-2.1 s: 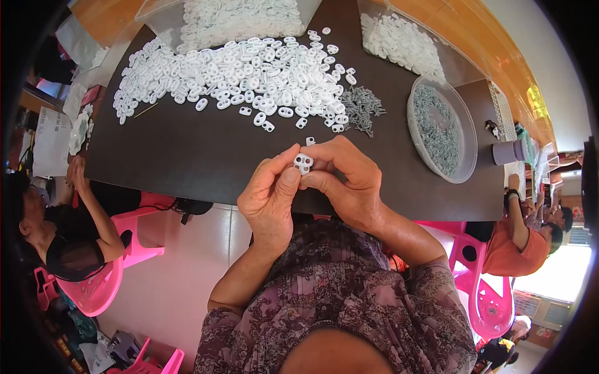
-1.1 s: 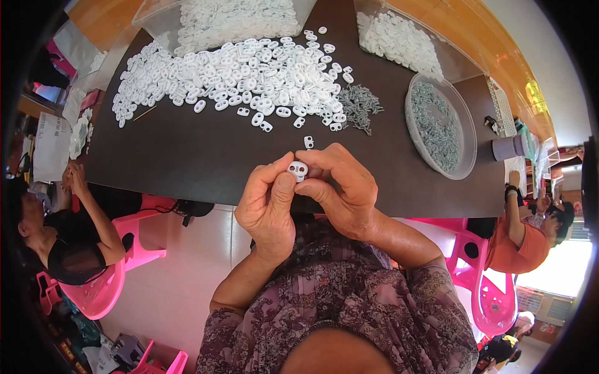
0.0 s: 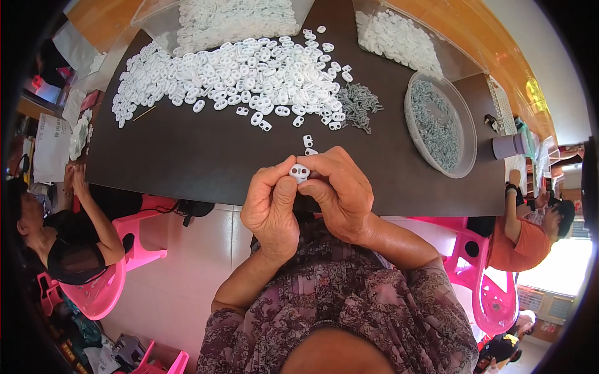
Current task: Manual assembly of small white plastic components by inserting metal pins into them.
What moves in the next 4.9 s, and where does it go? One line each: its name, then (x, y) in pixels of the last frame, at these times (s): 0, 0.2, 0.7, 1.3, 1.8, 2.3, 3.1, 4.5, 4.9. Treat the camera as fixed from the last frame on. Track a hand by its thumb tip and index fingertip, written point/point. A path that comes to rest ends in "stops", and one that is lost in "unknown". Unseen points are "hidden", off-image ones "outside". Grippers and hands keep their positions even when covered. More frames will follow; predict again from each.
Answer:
left hand: (288, 180)/(290, 162) (287, 180)/(287, 162) (289, 181)/(289, 162) (290, 180)/(291, 161) (289, 179)/(291, 162) (290, 182)/(291, 164) (288, 187)/(289, 173) (304, 166)/(308, 161) (304, 162)/(307, 160)
right hand: (301, 183)/(303, 159) (301, 184)/(304, 162) (302, 184)/(306, 157) (301, 181)/(306, 159) (300, 181)/(306, 161) (299, 184)/(305, 162) (293, 185)/(302, 170) (405, 54)/(405, 47) (370, 118)/(368, 112)

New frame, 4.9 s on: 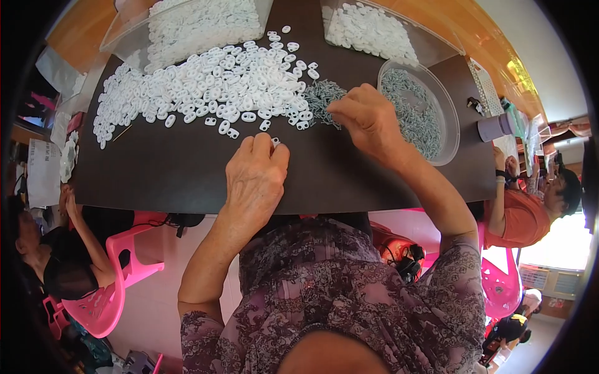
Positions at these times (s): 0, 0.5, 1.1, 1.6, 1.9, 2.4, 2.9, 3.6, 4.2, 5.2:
left hand: (275, 165)/(277, 163) (274, 160)/(273, 159) (272, 162)/(272, 152) (274, 164)/(273, 156) (273, 165)/(273, 157) (272, 162)/(270, 155) (270, 163)/(267, 156) (268, 160)/(263, 155) (286, 157)/(283, 152) (290, 136)/(289, 139)
right hand: (340, 114)/(336, 108) (342, 129)/(340, 123) (346, 134)/(342, 126) (340, 136)/(335, 128) (340, 137)/(333, 129) (333, 138)/(331, 131) (329, 133)/(324, 126) (324, 131)/(324, 128) (321, 135)/(321, 131) (302, 144)/(304, 140)

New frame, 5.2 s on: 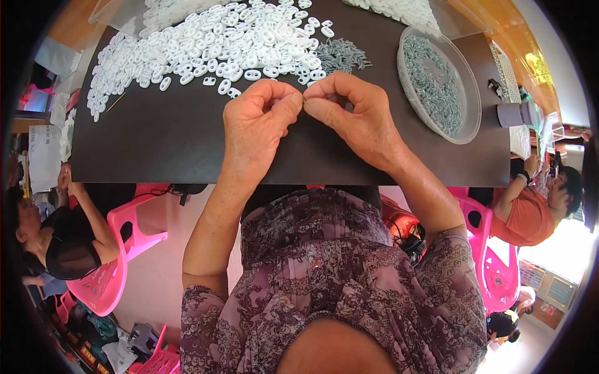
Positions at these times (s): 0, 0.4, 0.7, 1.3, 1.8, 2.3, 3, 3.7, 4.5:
small grey metal pin: hidden hidden hidden hidden hidden hidden hidden (324, 96) (291, 112)
left hand: (299, 96)/(299, 100) (302, 97)/(297, 99) (301, 100)/(296, 98) (304, 98)/(304, 99) (304, 97)/(303, 97) (300, 93)/(301, 100) (289, 94)/(290, 100) (285, 90)/(290, 80) (282, 112)/(286, 105)
right hand: (313, 106)/(315, 102) (313, 99)/(314, 99) (314, 99)/(314, 97) (318, 94)/(318, 100) (318, 92)/(318, 100) (313, 101)/(313, 99) (303, 100)/(300, 97) (332, 98)/(334, 93) (302, 112)/(300, 106)

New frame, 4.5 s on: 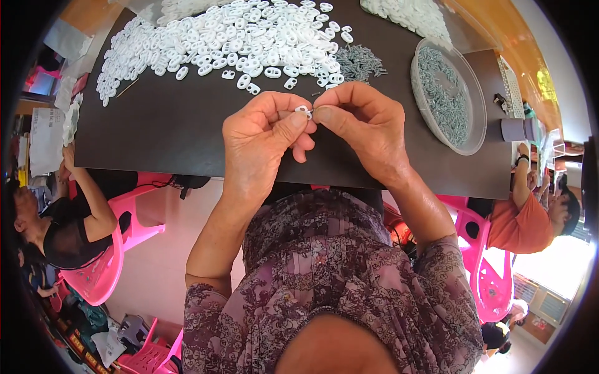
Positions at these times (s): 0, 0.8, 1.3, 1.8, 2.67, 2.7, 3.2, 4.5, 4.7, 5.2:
small white two-hole insert: (303, 112) (302, 113) (300, 117) (293, 120) (259, 126) (259, 127) hidden (281, 120) (282, 119) (290, 115)
white oval plastic shell: (272, 72) (272, 72) (272, 72) (272, 72) (270, 79) (269, 82) (274, 88) (291, 104) stops
small grey metal pin: (312, 112) (310, 114) (305, 116) (301, 118) (268, 123) (267, 124) hidden (287, 114) (287, 113) hidden
left hand: (303, 111)/(307, 105) (303, 113)/(309, 108) (300, 119)/(305, 113) (291, 122)/(294, 110) (255, 130)/(255, 116) (255, 130)/(256, 116) unknown
right hand: (322, 113)/(320, 106) (318, 113)/(317, 109) (312, 117)/(310, 117) (310, 117)/(307, 114) (287, 80)/(282, 76) (287, 82)/(281, 78) (283, 89)/(279, 81) (302, 99)/(295, 94) (302, 99)/(295, 95) (306, 104)/(299, 100)

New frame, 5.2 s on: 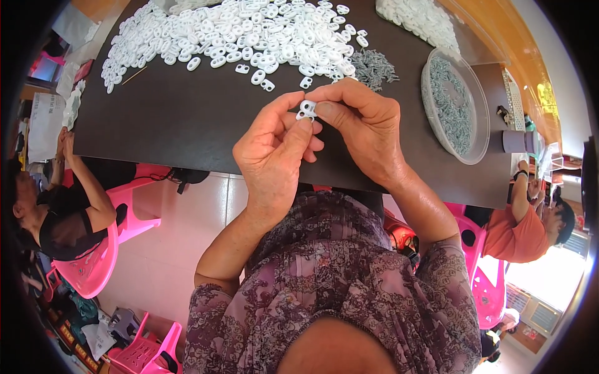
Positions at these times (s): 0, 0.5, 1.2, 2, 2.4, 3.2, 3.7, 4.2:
small white two-hole insert: (305, 116) (312, 119) (316, 125) (316, 122) (319, 122) (310, 120) (311, 132) (308, 144)
white oval plastic shell: (309, 108) (314, 109) (320, 116) (318, 114) (321, 114) (311, 111) (312, 126) (308, 143)
left hand: (306, 120)/(302, 94) (302, 115)/(302, 93) (307, 124)/(310, 99) (310, 117)/(312, 96) (308, 122)/(309, 98) (297, 119)/(303, 95) (300, 139)/(299, 111) (298, 146)/(299, 128)
right hand: (322, 107)/(315, 101) (319, 129)/(317, 106) (321, 133)/(320, 109) (322, 129)/(318, 108) (323, 130)/(324, 104) (311, 132)/(317, 102) (305, 136)/(317, 113) (301, 146)/(315, 127)

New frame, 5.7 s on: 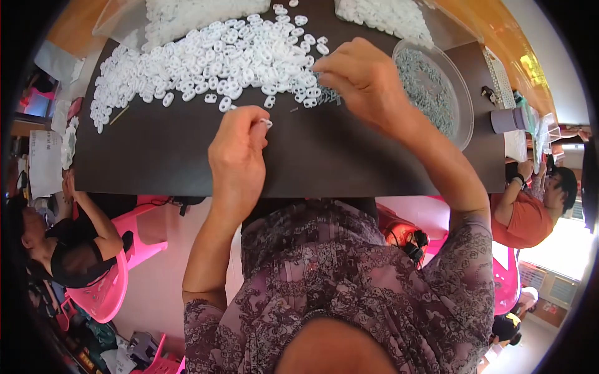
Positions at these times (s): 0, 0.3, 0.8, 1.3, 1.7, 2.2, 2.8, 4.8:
small white two-hole insert: (266, 122) (258, 133) (257, 134) (265, 143) (267, 144) (266, 146) (243, 139) hidden
small grey metal pin: (294, 109) (288, 116) (279, 127) (274, 142) (275, 144) (265, 140) (254, 137) hidden
left hand: (264, 125)/(266, 121) (253, 131)/(259, 127) (259, 136)/(259, 126) (267, 142)/(269, 137) (270, 144)/(271, 140) (267, 147)/(269, 142) (238, 143)/(242, 135) unknown
right hand: (330, 74)/(326, 69) (302, 112)/(300, 108) (290, 129)/(292, 123) (282, 144)/(282, 132) (283, 148)/(283, 135) (276, 144)/(277, 135) (324, 252)/(299, 248) (231, 107)/(234, 102)

